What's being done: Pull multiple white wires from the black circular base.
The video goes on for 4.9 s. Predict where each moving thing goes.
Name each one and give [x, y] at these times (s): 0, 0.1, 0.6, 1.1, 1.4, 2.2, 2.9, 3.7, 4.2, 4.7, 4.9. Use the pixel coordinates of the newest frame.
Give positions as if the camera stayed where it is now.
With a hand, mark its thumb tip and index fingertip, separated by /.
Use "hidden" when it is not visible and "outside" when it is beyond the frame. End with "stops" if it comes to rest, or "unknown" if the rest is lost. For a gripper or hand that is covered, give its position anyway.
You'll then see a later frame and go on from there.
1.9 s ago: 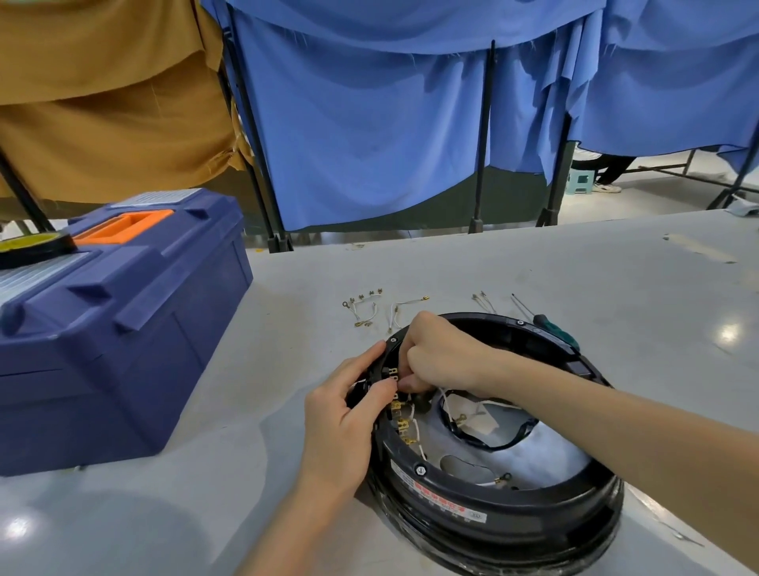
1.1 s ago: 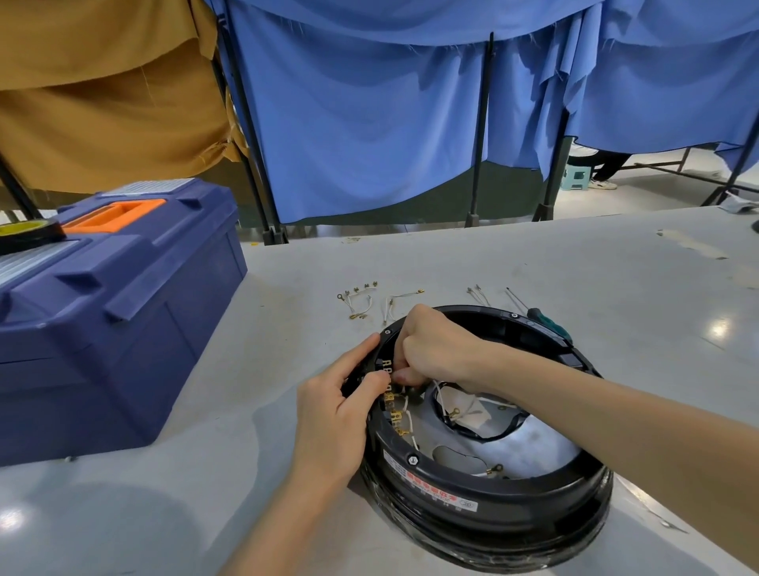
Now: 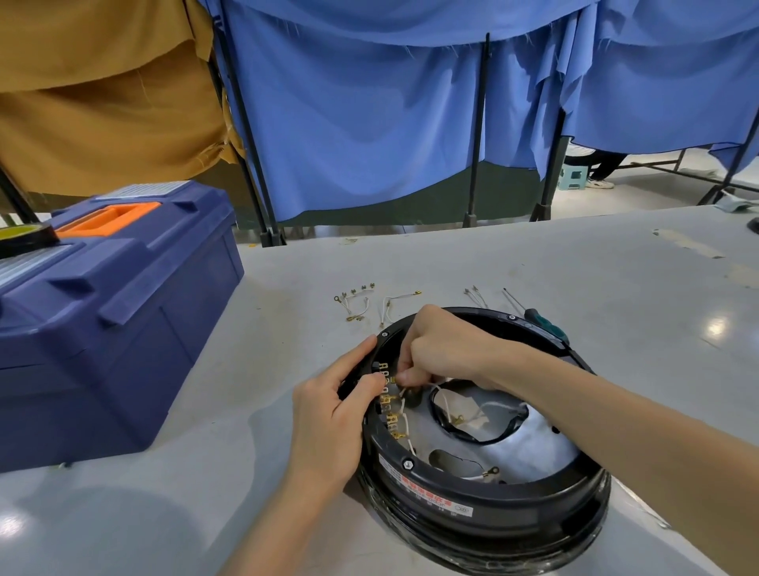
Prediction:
white wire with brass terminals: [406, 425] [406, 423] [407, 427] [405, 428] [406, 428] [408, 430] [408, 434] [410, 441] [410, 443] [410, 437] [412, 436]
right hand: [408, 377]/[403, 383] [402, 376]/[401, 378] [387, 400]/[394, 401] [403, 390]/[412, 394] [402, 388]/[411, 391] [406, 383]/[407, 390] [393, 401]/[396, 391] [403, 406]/[411, 403] [402, 408]/[410, 403] [411, 413]/[415, 405] [408, 413]/[410, 412]

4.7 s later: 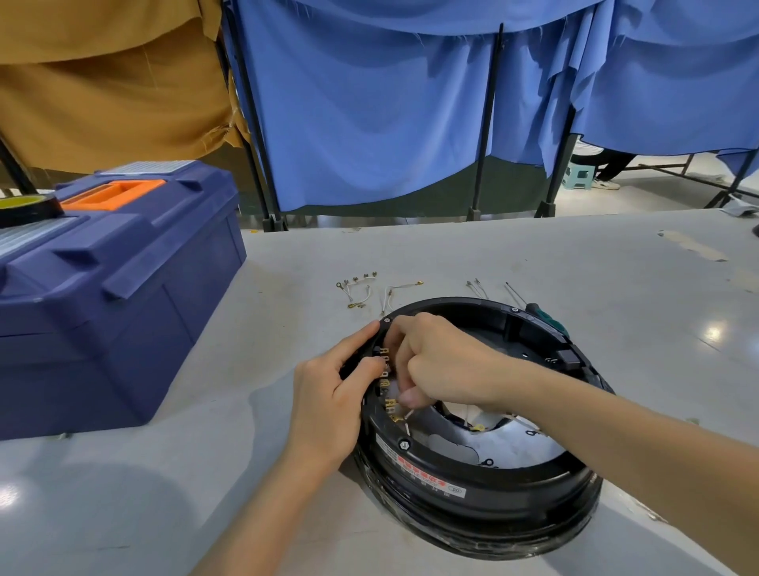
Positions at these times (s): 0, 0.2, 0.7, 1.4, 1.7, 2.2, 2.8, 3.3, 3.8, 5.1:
black circular base: [479, 428] [480, 427] [479, 428] [480, 428] [479, 428] [480, 428] [481, 417] [470, 406] [470, 409] [482, 421]
white wire with brass terminals: [408, 423] [409, 421] [462, 444] [467, 446] [466, 446] [456, 444] [478, 378] [373, 278] [373, 290] [373, 290]
left hand: [379, 359]/[385, 322] [379, 359]/[385, 324] [376, 359]/[385, 324] [377, 359]/[383, 322] [376, 360]/[382, 322] [376, 359]/[382, 322] [410, 312]/[409, 303] [339, 276]/[342, 276] [327, 308]/[330, 316] [360, 356]/[367, 342]
right hand: [410, 399]/[415, 391] [407, 399]/[409, 398] [390, 429]/[394, 420] [406, 406]/[408, 416] [401, 411]/[409, 416] [421, 413]/[432, 409] [425, 322]/[410, 316] [458, 305]/[443, 290] [470, 301]/[443, 291] [414, 345]/[401, 343]

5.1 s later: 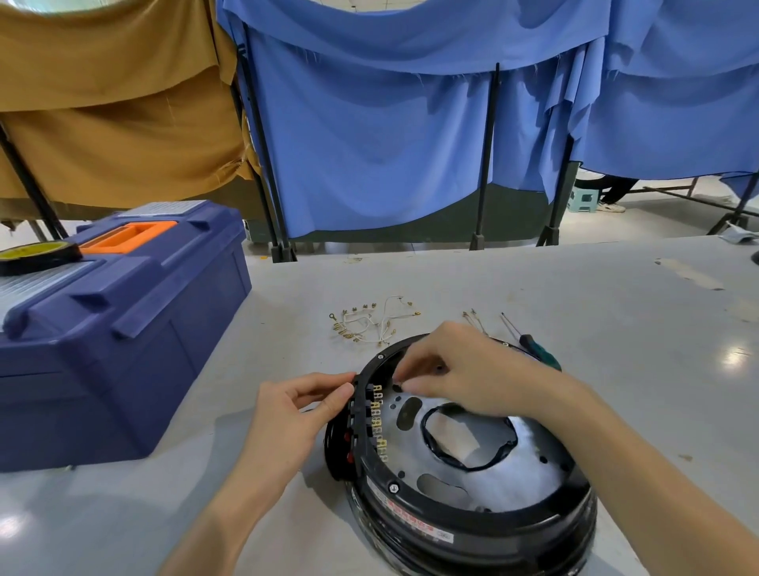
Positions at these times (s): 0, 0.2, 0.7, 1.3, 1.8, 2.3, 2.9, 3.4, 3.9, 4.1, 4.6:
left hand: [351, 391]/[358, 377] [355, 392]/[362, 381] [352, 403]/[362, 383] [351, 400]/[362, 382] [350, 402]/[363, 382] [350, 401]/[361, 382] [349, 400]/[364, 382] [345, 401]/[362, 385] [345, 400]/[362, 386] [368, 373]/[371, 388] [368, 380]/[356, 357]
right hand: [402, 381]/[390, 379] [387, 396]/[380, 397] [396, 392]/[386, 403] [398, 390]/[387, 411] [398, 392]/[404, 403] [377, 395]/[393, 401] [385, 394]/[404, 394] [388, 393]/[406, 393] [387, 393]/[404, 400] [388, 390]/[396, 383] [501, 342]/[463, 331]

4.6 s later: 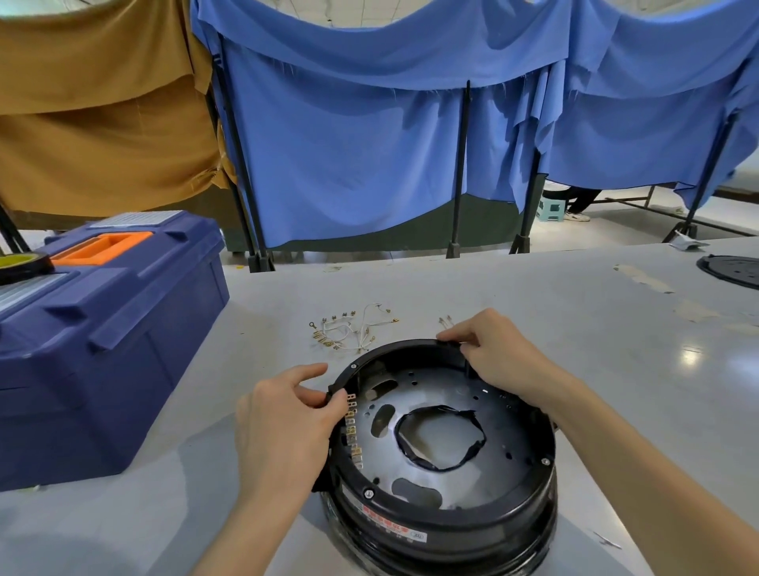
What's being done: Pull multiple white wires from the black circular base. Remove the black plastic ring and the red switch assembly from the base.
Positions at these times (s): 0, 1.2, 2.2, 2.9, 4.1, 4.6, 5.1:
black circular base: [441, 455] [387, 464] [385, 465] [385, 467] [384, 473] [386, 473] [388, 478]
left hand: [347, 385]/[335, 363] [500, 389]/[483, 414] [495, 394]/[471, 413] [498, 392]/[474, 407] [493, 385]/[478, 400] [498, 398]/[476, 413] [507, 399]/[476, 410]
right hand: [473, 345]/[438, 336] [425, 361]/[408, 351] [425, 369]/[410, 354] [429, 368]/[412, 352] stops

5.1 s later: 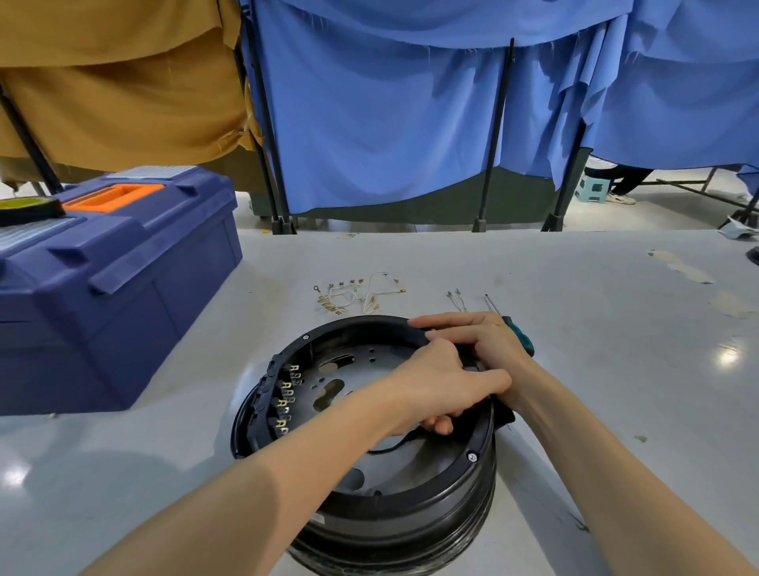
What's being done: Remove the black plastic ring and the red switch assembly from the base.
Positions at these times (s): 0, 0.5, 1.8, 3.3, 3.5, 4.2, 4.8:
black circular base: [370, 442] [371, 444] [379, 419] [400, 426] [412, 423] [435, 414] [408, 432]
black power socket with short leads: hidden [467, 363] [479, 323] hidden [466, 318] stops
green-handled screwdriver: [515, 329] [515, 329] [515, 329] [515, 329] [515, 329] [564, 299] [509, 329]
left hand: [501, 376]/[466, 385] [453, 313]/[434, 322] [363, 322]/[358, 305] [342, 329]/[350, 313] [353, 324]/[361, 307] [380, 316]/[388, 300] [350, 330]/[360, 312]
right hand: [430, 338]/[411, 323] [431, 350]/[414, 333] [479, 325]/[483, 322] [418, 320]/[413, 318] [481, 287]/[481, 302] [581, 320]/[577, 311] [501, 338]/[505, 324]

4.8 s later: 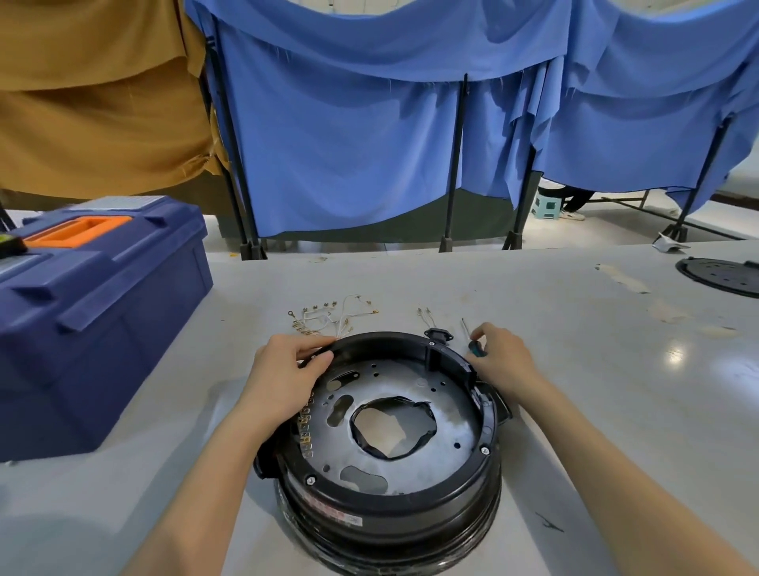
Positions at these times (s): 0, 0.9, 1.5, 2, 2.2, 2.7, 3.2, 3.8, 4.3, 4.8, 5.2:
black circular base: [387, 449] [383, 454] [411, 474] [370, 474] [371, 468] [362, 432] [365, 420] [362, 420] [367, 422] [357, 438] [337, 439]
green-handled screwdriver: [476, 344] hidden hidden [455, 320] stops
left hand: [327, 353]/[337, 336] [292, 350]/[307, 361] [376, 388]/[363, 351] [308, 380]/[318, 333] [353, 377]/[342, 343] [305, 357]/[275, 349] [281, 356]/[263, 343] [273, 357]/[283, 337] [285, 350]/[305, 336] [369, 354]/[360, 334] [396, 352]/[379, 369]
right hand: [469, 353]/[473, 339] [413, 349]/[399, 330] [433, 367]/[408, 357] [442, 404]/[472, 392] [441, 376]/[458, 379] [449, 359]/[442, 359] [444, 350]/[441, 362] [423, 332]/[408, 324] [418, 346]/[406, 336] [388, 346]/[400, 359] [406, 323]/[399, 353]

